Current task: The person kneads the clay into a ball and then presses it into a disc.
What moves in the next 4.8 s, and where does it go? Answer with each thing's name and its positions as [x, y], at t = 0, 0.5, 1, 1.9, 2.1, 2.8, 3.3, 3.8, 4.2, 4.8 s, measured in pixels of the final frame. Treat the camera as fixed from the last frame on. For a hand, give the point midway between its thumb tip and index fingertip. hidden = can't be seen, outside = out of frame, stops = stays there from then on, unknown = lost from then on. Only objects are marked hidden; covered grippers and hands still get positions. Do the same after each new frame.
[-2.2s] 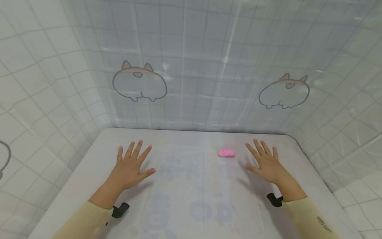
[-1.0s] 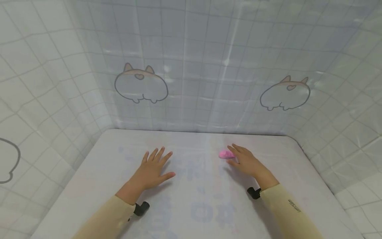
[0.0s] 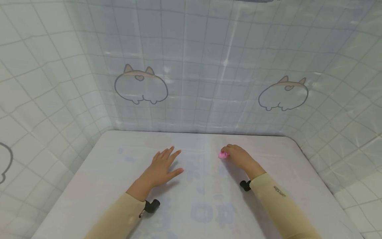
pink clay lump: [225, 155] [225, 154] [225, 154] [207, 147] [203, 149] [191, 156] [190, 158] [192, 161] stops
left hand: [176, 161] [181, 159] [183, 156] [192, 148] [191, 146] [182, 141] [182, 142] [183, 142] [187, 144] [182, 138]
right hand: [221, 155] [221, 155] [220, 153] [204, 149] [201, 150] [188, 158] [186, 161] [198, 140] [201, 132] [193, 138]

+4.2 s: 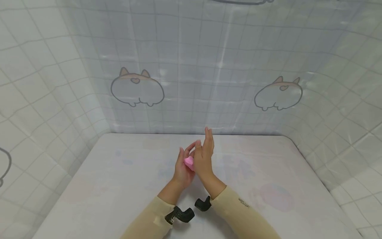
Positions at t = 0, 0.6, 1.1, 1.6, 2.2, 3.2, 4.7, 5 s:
pink clay lump: [190, 163] [188, 164] [192, 162] [197, 159] [194, 160] [199, 162] [198, 164] [202, 165]
left hand: [183, 146] [178, 140] [181, 138] [185, 141] [177, 134] [188, 141] [189, 139] [194, 144]
right hand: [197, 134] [189, 139] [194, 138] [201, 129] [194, 140] [203, 131] [203, 137] [204, 131]

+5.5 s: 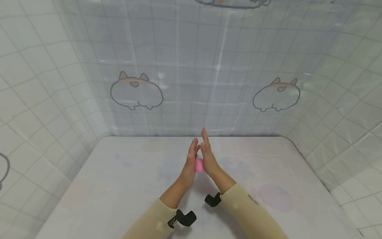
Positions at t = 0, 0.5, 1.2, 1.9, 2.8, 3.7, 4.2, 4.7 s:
left hand: [187, 145] [181, 140] [184, 137] [193, 144] [186, 143] [185, 145] [180, 138] [190, 146]
right hand: [198, 135] [192, 144] [198, 145] [205, 133] [198, 146] [198, 140] [193, 145] [201, 138]

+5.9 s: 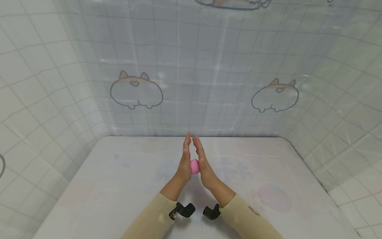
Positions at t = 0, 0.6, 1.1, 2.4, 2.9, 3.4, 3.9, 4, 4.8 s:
left hand: [182, 141] [192, 150] [180, 143] [189, 150] [182, 144] [186, 145] [189, 149] [187, 148] [178, 140]
right hand: [194, 147] [202, 136] [189, 143] [199, 138] [193, 145] [198, 144] [199, 137] [196, 138] [188, 150]

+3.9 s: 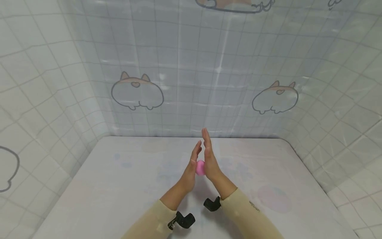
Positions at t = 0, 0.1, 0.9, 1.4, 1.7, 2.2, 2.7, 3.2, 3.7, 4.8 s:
pink clay lump: [201, 167] [199, 167] [191, 168] [198, 171] [199, 173] [196, 170] stops
left hand: [191, 150] [189, 149] [180, 142] [189, 152] [190, 154] [183, 149] [180, 146] [190, 151] [186, 152] [182, 146]
right hand: [201, 139] [198, 139] [190, 151] [198, 145] [199, 143] [196, 144] [192, 153] [199, 146] [195, 142] [193, 151]

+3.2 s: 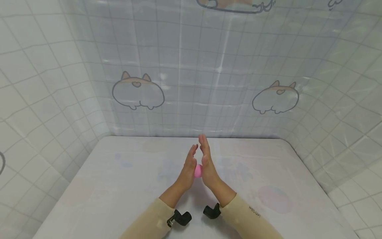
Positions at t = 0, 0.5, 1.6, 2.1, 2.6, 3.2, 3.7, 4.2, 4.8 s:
left hand: [191, 151] [187, 151] [183, 145] [191, 151] [179, 144] [189, 149] [194, 155] [188, 147] [185, 144]
right hand: [200, 145] [196, 141] [194, 150] [199, 143] [192, 151] [197, 153] [203, 144] [195, 147] [197, 151]

